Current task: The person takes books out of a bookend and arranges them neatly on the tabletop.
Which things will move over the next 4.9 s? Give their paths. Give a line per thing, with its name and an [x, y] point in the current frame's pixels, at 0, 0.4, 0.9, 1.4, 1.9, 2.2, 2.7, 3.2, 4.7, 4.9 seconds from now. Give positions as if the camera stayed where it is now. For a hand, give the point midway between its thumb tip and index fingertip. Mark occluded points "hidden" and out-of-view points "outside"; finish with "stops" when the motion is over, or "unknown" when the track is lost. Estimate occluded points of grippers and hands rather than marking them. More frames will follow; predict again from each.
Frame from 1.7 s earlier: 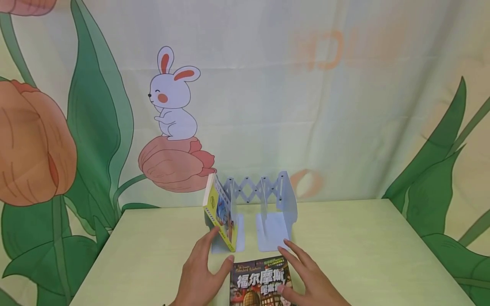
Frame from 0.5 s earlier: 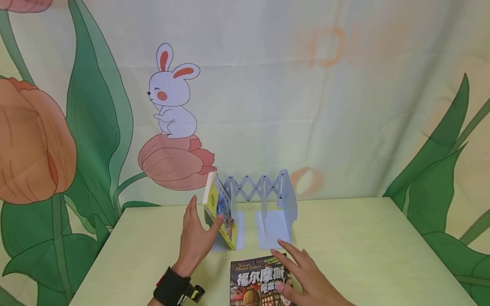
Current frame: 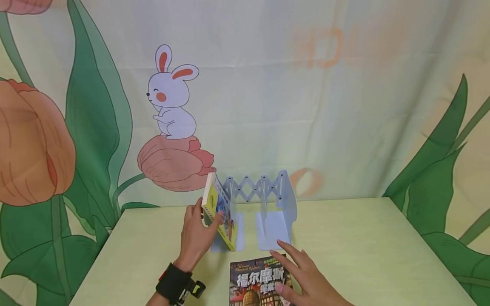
left hand: [210, 199] [212, 199] [210, 197] [209, 195] [209, 195] [208, 193] [208, 193] [208, 191] [207, 185] [207, 185]

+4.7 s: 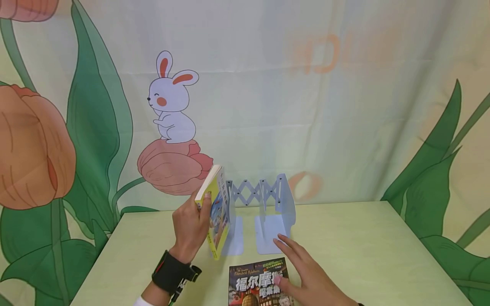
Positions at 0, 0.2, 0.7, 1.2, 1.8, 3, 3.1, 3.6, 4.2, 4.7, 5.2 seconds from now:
yellow and white illustrated book: [215, 211] [215, 209] [215, 207] [214, 203] [214, 198] [216, 192] [216, 192] [222, 197] [231, 209] [240, 221] [246, 229]
left hand: [206, 188] [207, 188] [207, 188] [205, 185] [202, 181] [200, 177] [199, 177] [201, 177] [205, 179] [211, 180] [216, 184]
right hand: [266, 245] [268, 239] [270, 225] [270, 221] [271, 218] [271, 214] [271, 213] [273, 210] [271, 209] [269, 209] [266, 212]

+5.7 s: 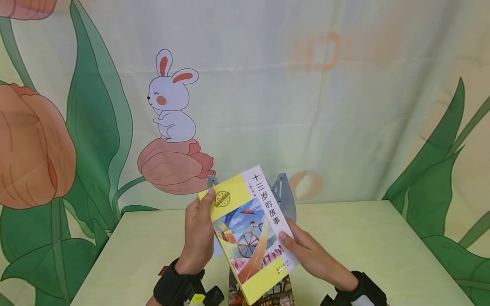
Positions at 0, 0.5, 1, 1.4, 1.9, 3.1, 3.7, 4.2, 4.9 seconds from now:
yellow and white illustrated book: [248, 234] [250, 238] [251, 239] [255, 232] [257, 233] [261, 238] [265, 247] [267, 257] [266, 266]
left hand: [217, 186] [219, 188] [216, 189] [219, 194] [227, 216] [229, 221] [233, 226] [236, 231] [235, 237]
right hand: [267, 216] [268, 219] [270, 222] [273, 221] [277, 223] [279, 224] [279, 230] [279, 236] [278, 242]

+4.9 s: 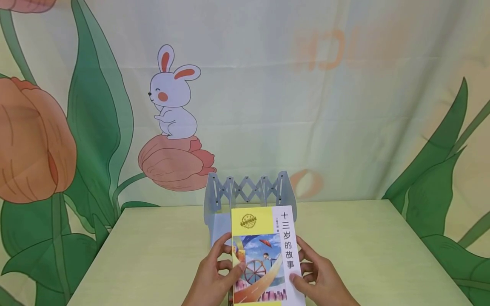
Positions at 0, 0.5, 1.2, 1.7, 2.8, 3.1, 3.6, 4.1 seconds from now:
yellow and white illustrated book: [266, 263] [265, 269] [266, 276] [263, 281] [263, 288] [263, 290] [263, 291] [263, 294]
left hand: [235, 235] [234, 241] [235, 250] [233, 258] [233, 268] [234, 269] [233, 270] [234, 274]
right hand: [279, 240] [278, 246] [278, 257] [277, 263] [277, 274] [277, 275] stops

